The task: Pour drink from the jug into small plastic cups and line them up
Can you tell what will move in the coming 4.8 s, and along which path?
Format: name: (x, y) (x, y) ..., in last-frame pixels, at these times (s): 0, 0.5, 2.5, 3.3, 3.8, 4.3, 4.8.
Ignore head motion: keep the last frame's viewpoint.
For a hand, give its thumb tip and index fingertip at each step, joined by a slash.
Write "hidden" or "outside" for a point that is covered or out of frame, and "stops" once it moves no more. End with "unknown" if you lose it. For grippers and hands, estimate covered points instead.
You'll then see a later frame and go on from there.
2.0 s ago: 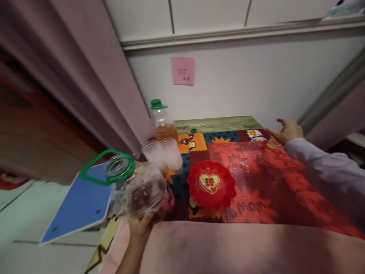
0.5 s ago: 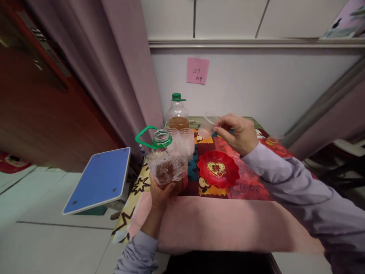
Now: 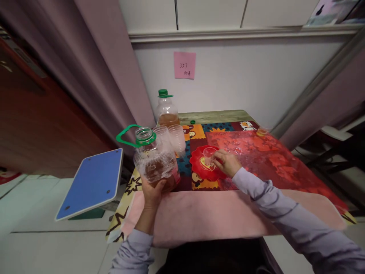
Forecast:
open clear jug with green handle: (156, 161) hidden (180, 167) (182, 167) stops
right hand: (213, 160)/(212, 162) (212, 159)/(210, 152) (187, 181)/(178, 171) (187, 180)/(178, 175) stops

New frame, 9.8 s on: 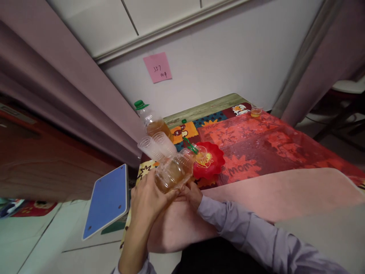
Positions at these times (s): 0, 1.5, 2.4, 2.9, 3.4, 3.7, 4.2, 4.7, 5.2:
open clear jug with green handle: (173, 173) (146, 177) hidden hidden hidden (151, 175) (153, 173) (152, 173) (149, 173)
small clear plastic cup: (204, 157) (201, 155) (242, 109) (244, 111) stops
small clear plastic cup: hidden hidden hidden hidden hidden hidden (165, 142) (158, 134) (203, 154)
right hand: (179, 187)/(175, 179) (197, 162)/(198, 147) (235, 106)/(243, 103) (236, 108)/(245, 106) (221, 102)/(225, 97) (170, 130)/(168, 128) (165, 143)/(166, 145) (157, 134)/(160, 134) (206, 157)/(206, 160)

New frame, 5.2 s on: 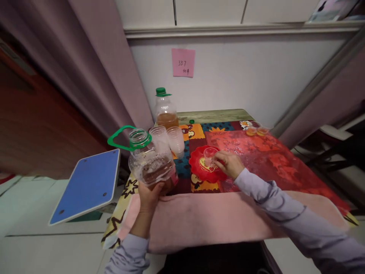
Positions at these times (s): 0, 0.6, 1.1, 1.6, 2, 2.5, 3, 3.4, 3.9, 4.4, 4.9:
open clear jug with green handle: (152, 164) (150, 164) (149, 165) (150, 166) (159, 165) (174, 166) (181, 170) stops
left hand: (162, 180)/(154, 173) (162, 179)/(155, 173) (162, 179)/(154, 172) (161, 175)/(145, 161) (168, 179)/(147, 164) (180, 183)/(157, 160) unknown
right hand: (213, 161)/(212, 164) (227, 158)/(229, 155) (226, 160)/(228, 161) (174, 183)/(178, 164) (174, 196)/(177, 170) (187, 197)/(176, 172) (185, 191)/(175, 177) (184, 188)/(173, 179) (186, 187)/(171, 180) (186, 186)/(173, 180) (185, 185)/(170, 179)

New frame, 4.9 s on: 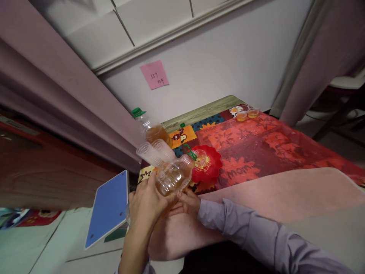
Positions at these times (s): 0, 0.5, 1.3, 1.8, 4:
open clear jug with green handle: (173, 177) (173, 176) (173, 177) (173, 177) (145, 181)
left hand: (172, 190)/(158, 173) (172, 190)/(157, 173) (173, 190)/(157, 173) (173, 190)/(158, 173) (156, 188)/(141, 180)
right hand: (176, 194)/(168, 189) (176, 194)/(169, 189) (177, 194)/(170, 189) (177, 193)/(170, 189) (169, 205)/(172, 201)

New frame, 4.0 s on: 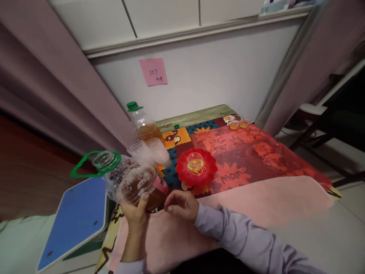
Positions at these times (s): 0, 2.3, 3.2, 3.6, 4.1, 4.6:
open clear jug with green handle: (135, 183) (133, 189) (141, 181) (142, 180) (141, 181) (137, 180)
small clear plastic cup: (195, 163) (224, 125) (223, 128) stops
small clear plastic cup: hidden hidden (157, 151) (156, 149) (190, 160) (195, 164)
left hand: (147, 192)/(129, 182) (147, 197)/(132, 192) (151, 196)/(132, 186) (152, 196)/(129, 186) (152, 195)/(131, 185) (150, 194)/(128, 184)
right hand: (164, 211)/(165, 207) (219, 124)/(225, 120) (157, 151)/(158, 154) (158, 151)/(159, 151) (194, 160)/(194, 161) (199, 164)/(196, 155)

